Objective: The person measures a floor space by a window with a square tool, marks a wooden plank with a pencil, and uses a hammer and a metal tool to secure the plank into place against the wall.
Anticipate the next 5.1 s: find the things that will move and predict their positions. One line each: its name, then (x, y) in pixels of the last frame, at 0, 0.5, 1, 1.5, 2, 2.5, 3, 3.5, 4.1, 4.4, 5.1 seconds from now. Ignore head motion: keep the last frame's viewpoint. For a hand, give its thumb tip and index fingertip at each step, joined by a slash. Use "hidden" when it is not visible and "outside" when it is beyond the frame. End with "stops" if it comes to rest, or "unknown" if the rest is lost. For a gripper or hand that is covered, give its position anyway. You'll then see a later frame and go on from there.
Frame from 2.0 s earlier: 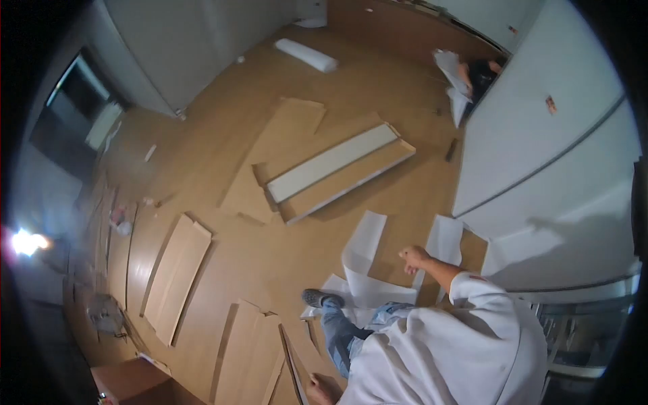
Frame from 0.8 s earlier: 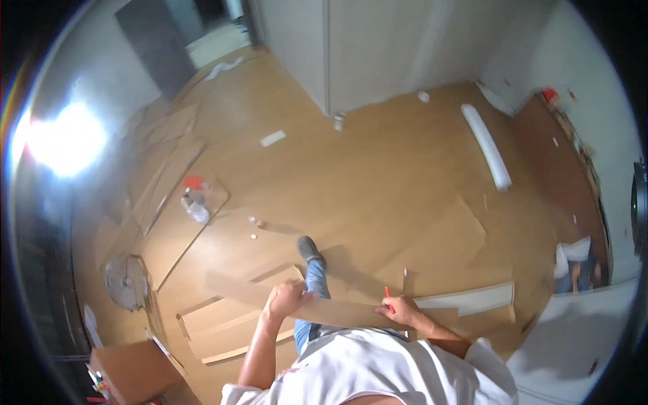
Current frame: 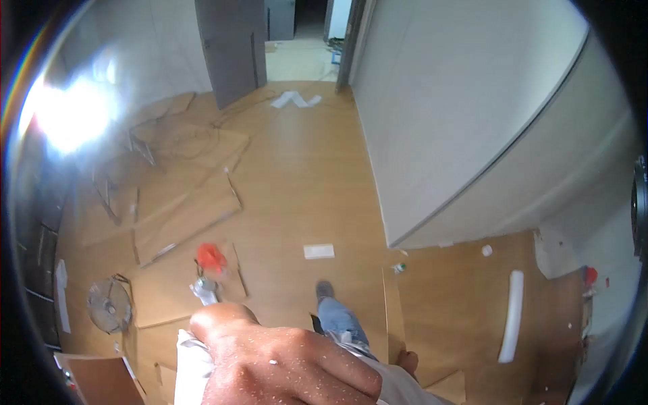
long wooden floor plank: (394, 326) (347, 201) (316, 156) (324, 100) (312, 71) (319, 60) (333, 45) (335, 44) (364, 37) (382, 35) (416, 45)
right hand: (403, 350)/(405, 356) (369, 210)/(375, 220) (340, 159)/(342, 165) (334, 101)/(338, 104) (316, 71)/(319, 75) (320, 59)/(321, 62) (332, 44)/(332, 47) (328, 41)/(326, 43) (359, 35)/(357, 37) (373, 33)/(372, 35) (410, 43)/(409, 44)

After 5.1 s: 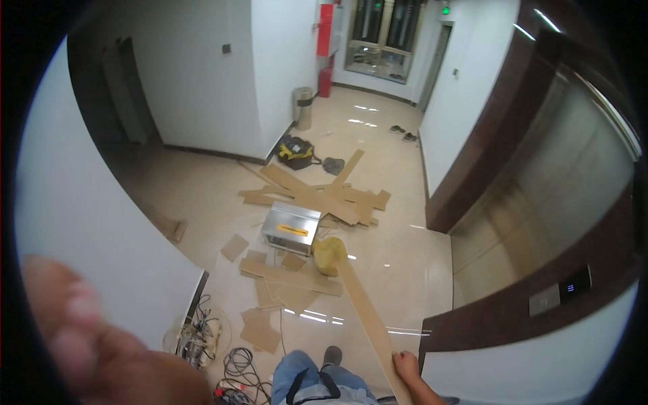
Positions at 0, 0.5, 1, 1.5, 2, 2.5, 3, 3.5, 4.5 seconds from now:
long wooden floor plank: (371, 319) (319, 236) (289, 233) (268, 227) (238, 222) (236, 219) (238, 222) stops
red pencil: hidden hidden hidden hidden hidden (250, 200) (283, 200) stops
left hand: (136, 342)/(108, 309) (342, 271)/(340, 278) (321, 238)/(314, 244) (295, 239)/(290, 243) (249, 231)/(244, 234) (249, 228)/(242, 233) (250, 230)/(243, 232) stops
right hand: (385, 353)/(389, 357) (327, 243)/(336, 244) (304, 241)/(309, 242) (291, 212)/(291, 213) (250, 209)/(249, 208) (252, 204)/(250, 204) (282, 206)/(279, 203) stops

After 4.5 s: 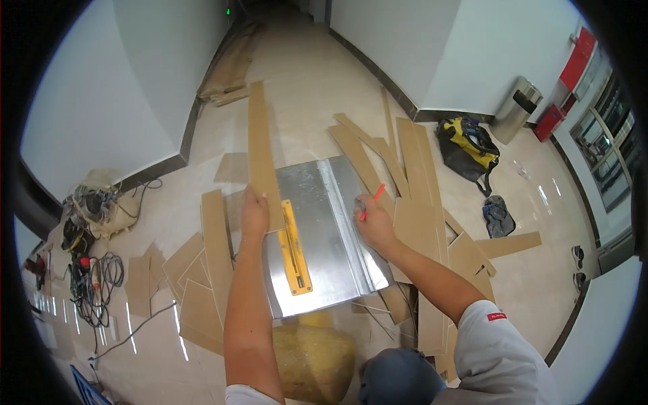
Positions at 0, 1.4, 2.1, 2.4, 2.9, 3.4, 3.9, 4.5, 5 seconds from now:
long wooden floor plank: (261, 154) (266, 170) (264, 177) (266, 182) (267, 190) (266, 198) (269, 209) (271, 220) (270, 224)
red pencil: (373, 200) (371, 199) (374, 213) (380, 221) (379, 222) (379, 222) (391, 269) (310, 305) (308, 306)
left hand: (263, 194)/(252, 183) (266, 217)/(254, 205) (264, 229)/(252, 215) (265, 236)/(252, 223) (267, 248)/(252, 234) (269, 264)/(254, 248) (274, 277)/(259, 260) (277, 290)/(261, 272) (277, 297)/(259, 280)
right hand: (360, 210)/(362, 199) (358, 208)/(361, 198) (358, 221)/(364, 207) (360, 231)/(366, 216) (362, 231)/(367, 219) (362, 231)/(365, 221) (374, 269)/(378, 259) (305, 307)/(310, 308) (297, 311)/(304, 311)

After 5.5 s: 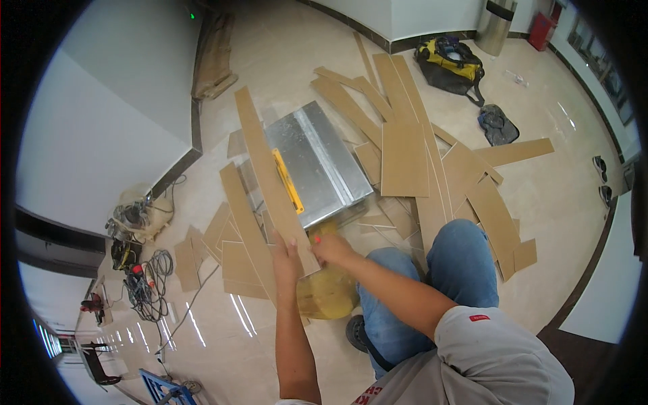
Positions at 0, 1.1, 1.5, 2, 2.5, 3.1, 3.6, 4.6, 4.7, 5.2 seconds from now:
long wooden floor plank: (268, 180) (277, 199) (280, 205) (281, 204) (283, 211) (287, 221) (286, 225) (290, 234) (291, 234) (293, 240)
red pencil: (317, 239) (314, 233) (311, 227) (313, 232) (318, 246) (326, 262) (345, 195) (311, 244) (313, 246) (311, 236)
thin plank offcut strip: hidden hidden hidden hidden hidden hidden (343, 132) (393, 186) stops
left hand: (293, 240)/(276, 231) (308, 272)/(287, 260) (309, 282)/(289, 271) (308, 278)/(289, 265) (314, 292)/(294, 278) (322, 309)/(300, 294) (324, 313)/(301, 299) (333, 331)/(310, 317) (334, 332)/(310, 318) (340, 344)/(318, 330)
right hand: (308, 243)/(318, 248) (307, 239)/(315, 240) (301, 234)/(309, 237) (304, 234)/(312, 238) (309, 249)/(317, 251) (317, 263)/(324, 266) (335, 193)/(343, 192) (307, 246)/(314, 250) (309, 249)/(315, 253) (305, 244)/(312, 245)

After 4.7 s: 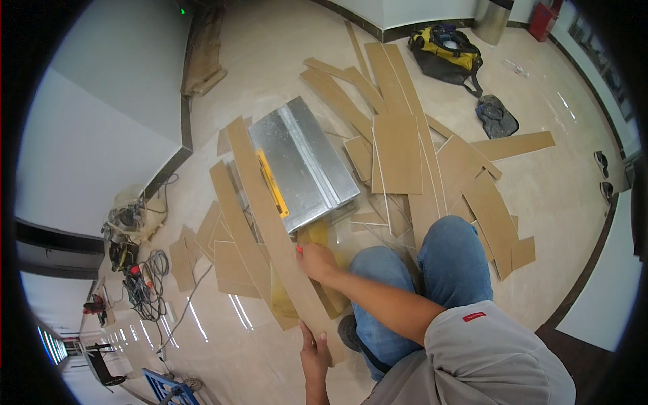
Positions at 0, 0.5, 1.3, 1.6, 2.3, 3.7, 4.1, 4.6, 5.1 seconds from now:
long wooden floor plank: (277, 238) (280, 244) (285, 257) (286, 262) (292, 270) (303, 289) (302, 288) (256, 282) (226, 295)
red pencil: (300, 249) (298, 239) (305, 255) (308, 263) (305, 253) (319, 286) (323, 292) (289, 212) hidden
left hand: (323, 335)/(299, 321) (329, 347)/(307, 333) (339, 363)/(322, 351) (341, 369)/(321, 359) (347, 375)/(327, 364) (361, 397)/(341, 387) (357, 399)/(356, 393) (297, 361)/(306, 364) (302, 401)/outside
right hand: (296, 253)/(303, 256) (291, 247)/(300, 248) (297, 258)/(305, 260) (300, 265)/(308, 266) (296, 257)/(303, 260) (311, 289)/(320, 290) (313, 295)/(323, 296) (273, 207)/(269, 214) (283, 114)/(298, 111)

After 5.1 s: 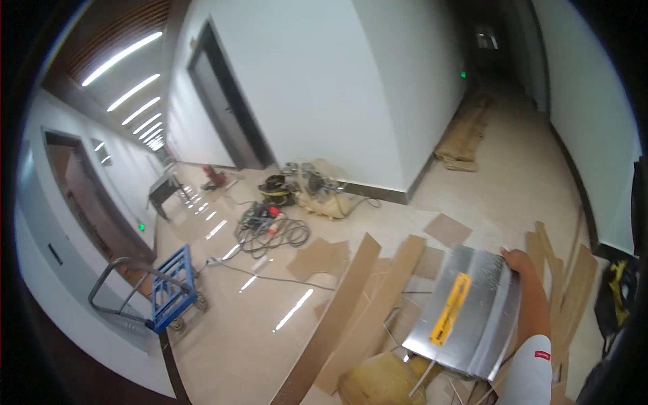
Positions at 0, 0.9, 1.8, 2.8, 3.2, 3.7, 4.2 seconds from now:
long wooden floor plank: (332, 324) (155, 278) (131, 190) (163, 170) (157, 177) (122, 201) (100, 210)
red pencil: hidden hidden (167, 172) (173, 151) (165, 163) (129, 191) (103, 213)
right hand: (502, 250)/(511, 258) outside (159, 177)/(165, 180) (170, 154)/(174, 154) (162, 167)/(165, 166) (127, 195)/(130, 192) (101, 217)/(101, 217)

